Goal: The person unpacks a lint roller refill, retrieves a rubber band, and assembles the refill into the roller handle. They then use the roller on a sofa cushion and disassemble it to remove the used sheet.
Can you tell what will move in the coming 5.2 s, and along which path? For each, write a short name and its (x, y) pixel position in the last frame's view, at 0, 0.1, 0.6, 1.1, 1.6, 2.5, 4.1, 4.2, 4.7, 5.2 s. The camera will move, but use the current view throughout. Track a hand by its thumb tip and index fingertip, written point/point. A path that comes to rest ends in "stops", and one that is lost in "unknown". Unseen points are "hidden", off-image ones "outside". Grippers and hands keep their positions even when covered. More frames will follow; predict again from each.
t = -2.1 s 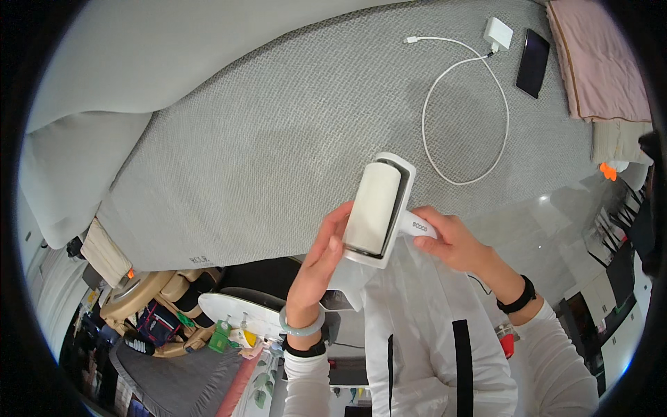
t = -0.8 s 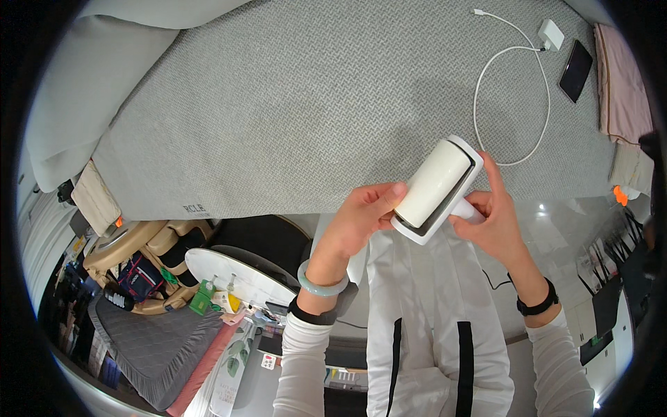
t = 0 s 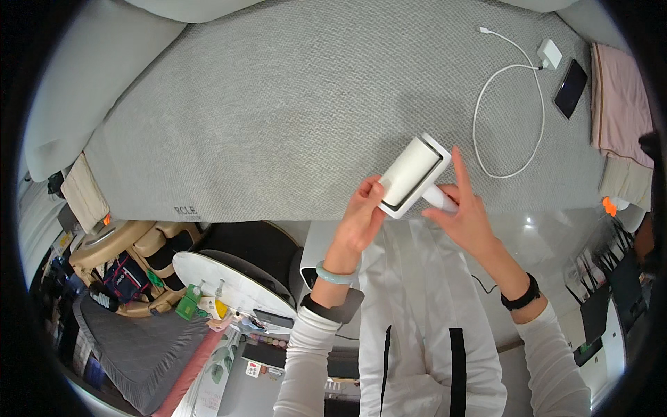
white lint roller refill roll: (407, 172) (395, 165) (405, 148) (408, 141) (407, 145) (418, 205) (405, 240) (425, 243) (442, 258) (443, 258)
white lint roller handle: (431, 193) (419, 182) (435, 172) (443, 158) (434, 159) (454, 211) (453, 158) stops
left hand: (379, 181)/(386, 178) (374, 178)/(379, 177) (393, 185)/(385, 164) (395, 164)/(391, 157) (402, 174)/(386, 152) (399, 233)/(405, 212) (356, 242)/(363, 217) (384, 263)/(379, 230) (408, 288)/(410, 240) (406, 279)/(410, 242)
right hand: (431, 212)/(459, 152) (441, 215)/(454, 164) (461, 207)/(451, 184) (469, 185)/(457, 163) (432, 176)/(446, 124) (451, 219)/(455, 161) (443, 275)/(437, 221) (454, 269)/(449, 215) (454, 278)/(448, 237) (455, 277)/(448, 237)

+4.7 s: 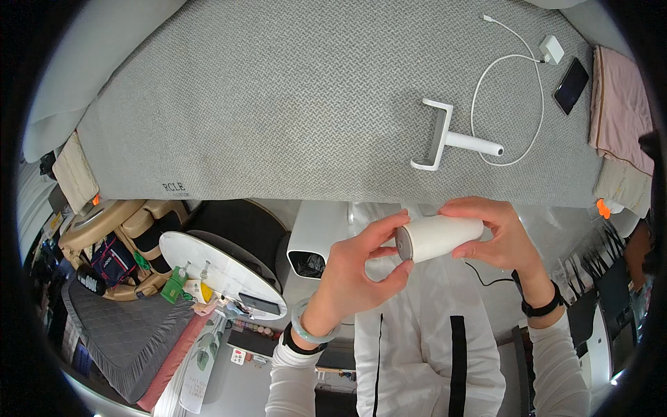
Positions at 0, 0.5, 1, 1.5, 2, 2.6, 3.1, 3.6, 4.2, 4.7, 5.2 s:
white lint roller refill roll: (439, 236) (440, 235) (435, 234) (439, 239) (446, 250) (445, 254) (411, 230) (368, 220) (374, 229) (373, 234) (375, 241)
left hand: (403, 266)/(406, 214) (400, 257)/(405, 217) (395, 256)/(400, 216) (396, 261)/(397, 213) (404, 270)/(413, 226) (405, 273)/(414, 230) (389, 253)/(372, 197) (347, 243)/(338, 209) (356, 256)/(332, 218) (357, 265)/(330, 226) (360, 267)/(328, 236)
right hand: (451, 259)/(445, 214) (452, 257)/(446, 214) (445, 258)/(442, 214) (454, 240)/(441, 222) (463, 228)/(448, 244) (460, 229)/(450, 254) (435, 199)/(428, 240) (435, 198)/(425, 161) (419, 234)/(412, 210) (421, 241)/(411, 213) (423, 242)/(412, 216)

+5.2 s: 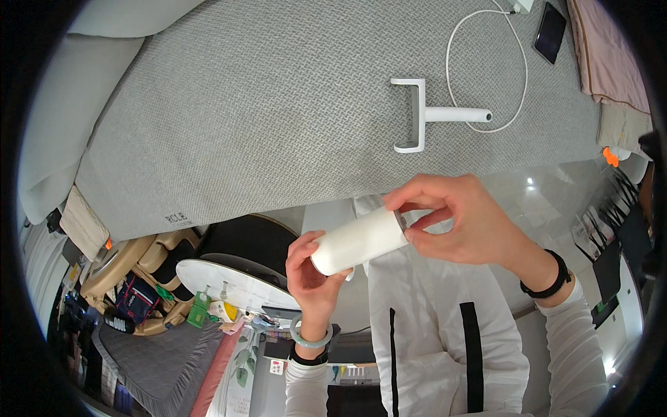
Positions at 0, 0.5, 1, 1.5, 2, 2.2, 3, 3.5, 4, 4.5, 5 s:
white lint roller refill roll: (360, 241) (362, 244) (367, 245) (358, 227) (372, 237) (375, 238) (381, 240) (379, 239) (366, 245) (338, 187) (346, 187)
white lint roller handle: (430, 114) (430, 114) (430, 114) (430, 114) (430, 114) (430, 114) (430, 114) (430, 114) (430, 114) (427, 114) (431, 138)
left hand: (355, 268)/(314, 243) (361, 274)/(315, 255) (356, 267)/(325, 261) (339, 255)/(322, 224) (332, 248)/(356, 242) (335, 247)/(358, 243) (338, 249)/(361, 247) (351, 257)/(352, 232) (356, 264)/(326, 254) (332, 215)/(331, 201) (334, 213)/(347, 194)
right hand: (408, 235)/(391, 209) (408, 236)/(398, 212) (412, 238)/(404, 209) (414, 241)/(392, 198) (423, 240)/(398, 206) (422, 239)/(400, 209) (424, 240)/(413, 213) (422, 251)/(395, 204) (411, 237)/(396, 212) (417, 129)/(420, 74) (445, 150)/(407, 111)

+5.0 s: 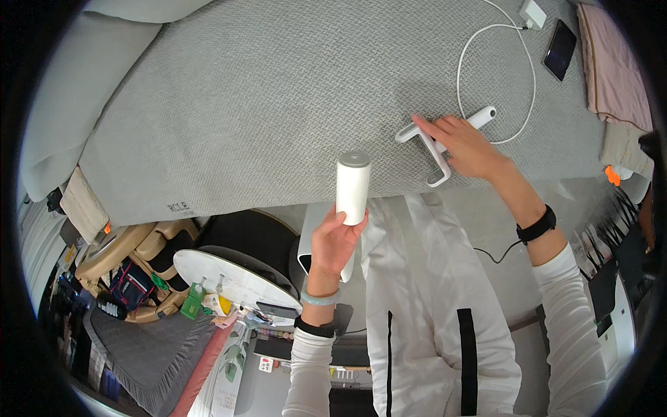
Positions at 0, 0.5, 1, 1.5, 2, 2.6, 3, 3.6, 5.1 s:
white lint roller refill roll: (352, 188) (355, 208) (369, 218) (366, 211) (364, 227) (372, 234) (389, 227) (392, 222) (375, 258)
white lint roller handle: (438, 146) (443, 197) (420, 222) (406, 222) (433, 227) (430, 242) (434, 235) (437, 235) (456, 248)
left hand: (339, 212)/(353, 195) (337, 240)/(351, 207) (348, 248)/(360, 218) (350, 251)/(356, 221) (338, 259)/(356, 227) (349, 270)/(359, 231) (363, 256)/(371, 235) (353, 240)/(380, 235) (349, 262)/(384, 254)
right hand: (450, 158)/(417, 117) (442, 214)/(422, 140) (399, 250)/(417, 148) (390, 244)/(422, 144) (431, 238)/(430, 166) (429, 253)/(424, 184) (433, 247)/(433, 176) (434, 246)/(438, 178) (431, 278)/(445, 167)

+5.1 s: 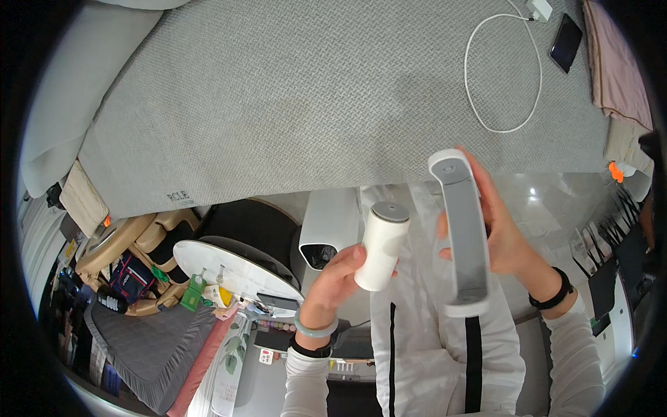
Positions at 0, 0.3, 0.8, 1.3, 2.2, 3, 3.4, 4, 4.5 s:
white lint roller refill roll: (381, 246) (389, 250) (390, 250) (372, 237) (394, 246) (397, 255) (395, 252) (398, 248) (403, 246)
white lint roller handle: (469, 235) (447, 251) (448, 257) (461, 210) (441, 248) (438, 256) (436, 252) (436, 249) (442, 246)
left hand: (355, 250)/(390, 242) (361, 249)/(399, 249) (372, 258)/(391, 245) (351, 245)/(390, 233) (379, 262)/(395, 245) (379, 267)/(396, 249) (374, 249)/(388, 227) (388, 237)/(404, 234) (379, 225)/(410, 231)
right hand: (441, 267)/(455, 152) (415, 268)/(445, 151) (431, 268)/(440, 154) (442, 240)/(452, 139) (442, 257)/(438, 197) (440, 264)/(437, 209) (440, 261)/(433, 205) (440, 261)/(433, 202) (443, 261)/(437, 192)

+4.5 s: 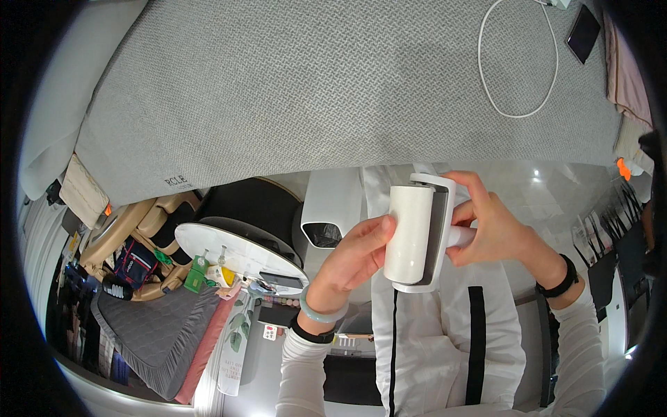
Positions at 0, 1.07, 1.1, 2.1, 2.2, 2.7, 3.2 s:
white lint roller refill roll: (409, 235) (411, 253) (412, 251) (421, 99) (416, 89) (346, 37) (178, 50)
white lint roller handle: (449, 236) (447, 250) (447, 249) (451, 119) (447, 107) (376, 45) (193, 42)
left hand: (384, 214)/(415, 218) (404, 254)/(415, 233) (404, 255)/(413, 231) (377, 89)/(384, 75) (338, 90)/(372, 75) (320, 153)/(284, 140) (328, 148)/(291, 132)
right hand: (449, 252)/(445, 178) (446, 260)/(440, 199) (445, 259)/(439, 199) (487, 159)/(479, 132) (487, 152)/(478, 123) (426, 77)/(402, 47) (223, 38)/(206, 33)

